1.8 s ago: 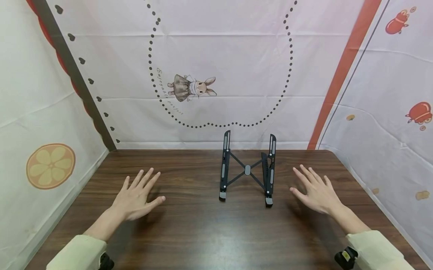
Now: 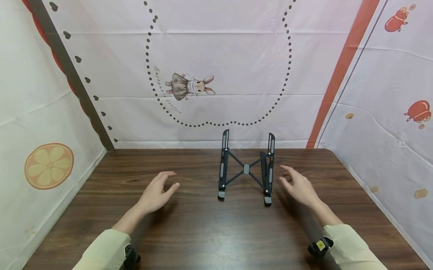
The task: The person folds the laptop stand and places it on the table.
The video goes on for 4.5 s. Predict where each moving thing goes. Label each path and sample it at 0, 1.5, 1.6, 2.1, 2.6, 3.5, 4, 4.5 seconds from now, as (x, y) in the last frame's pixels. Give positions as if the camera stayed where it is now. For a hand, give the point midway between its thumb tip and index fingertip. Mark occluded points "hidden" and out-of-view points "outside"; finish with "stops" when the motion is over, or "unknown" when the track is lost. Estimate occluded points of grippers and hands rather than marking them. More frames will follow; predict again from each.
left hand: (174, 180) (199, 174) (200, 173) (209, 169) (216, 167) (219, 171) (218, 173) (212, 174)
right hand: (279, 173) (273, 170) (273, 171) (271, 172) (270, 172) (269, 172) (267, 172) (262, 174)

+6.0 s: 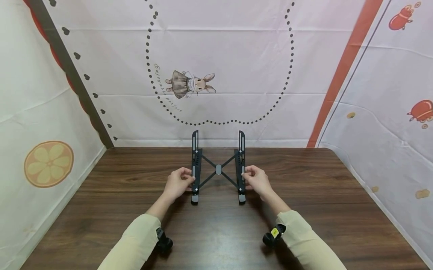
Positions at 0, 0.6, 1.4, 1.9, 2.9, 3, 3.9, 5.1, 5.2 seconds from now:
left hand: (191, 177) (190, 176) (192, 176) (192, 176) (195, 175) (195, 175) (201, 175) (209, 175) (210, 175)
right hand: (240, 173) (241, 173) (241, 173) (240, 173) (239, 173) (239, 173) (236, 172) (229, 173) (228, 173)

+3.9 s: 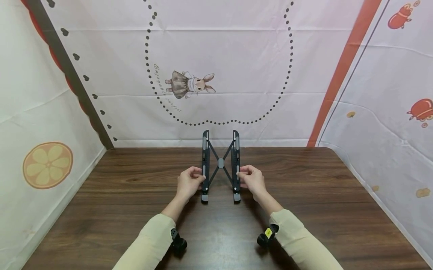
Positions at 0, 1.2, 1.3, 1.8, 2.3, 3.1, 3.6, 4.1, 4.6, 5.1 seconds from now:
left hand: (201, 175) (209, 175) (210, 175) (214, 175) (217, 176) (218, 175) (218, 176) (218, 186) (221, 194) (223, 194)
right hand: (236, 172) (229, 173) stops

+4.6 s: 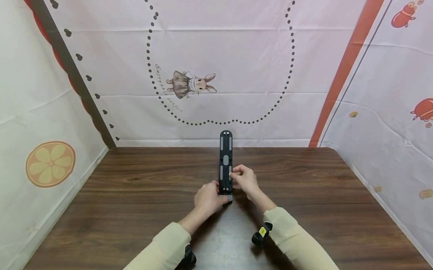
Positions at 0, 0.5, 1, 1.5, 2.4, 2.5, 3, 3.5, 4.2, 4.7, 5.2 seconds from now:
left hand: (222, 194) (224, 194) (220, 194) (212, 192) (199, 188) (198, 187) (197, 187) (196, 187) (197, 187) (196, 187) (193, 191)
right hand: (228, 173) (228, 174) (227, 174) (223, 175) (222, 175) (224, 173) (235, 158) (241, 150) stops

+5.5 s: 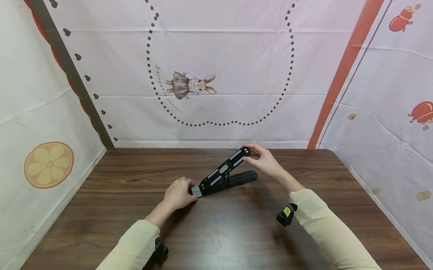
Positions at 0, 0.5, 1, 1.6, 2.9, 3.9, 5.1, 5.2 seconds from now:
black folding laptop stand: (224, 173) (223, 173) (221, 172) (219, 170) (216, 168) stops
left hand: (193, 193) (192, 191) (187, 184) (184, 181) (183, 172) (186, 171) (198, 169) (198, 168)

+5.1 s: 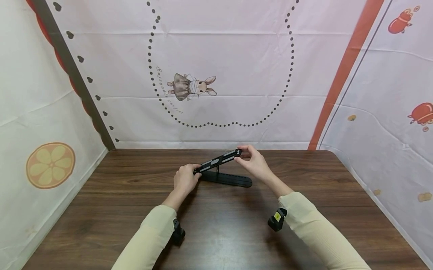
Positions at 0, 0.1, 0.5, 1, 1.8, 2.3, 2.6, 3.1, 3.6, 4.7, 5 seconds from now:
right hand: (234, 154) (234, 153) (235, 154) (235, 165) (240, 178) (242, 181) (243, 182) (243, 185) (244, 188) (243, 198) (242, 200)

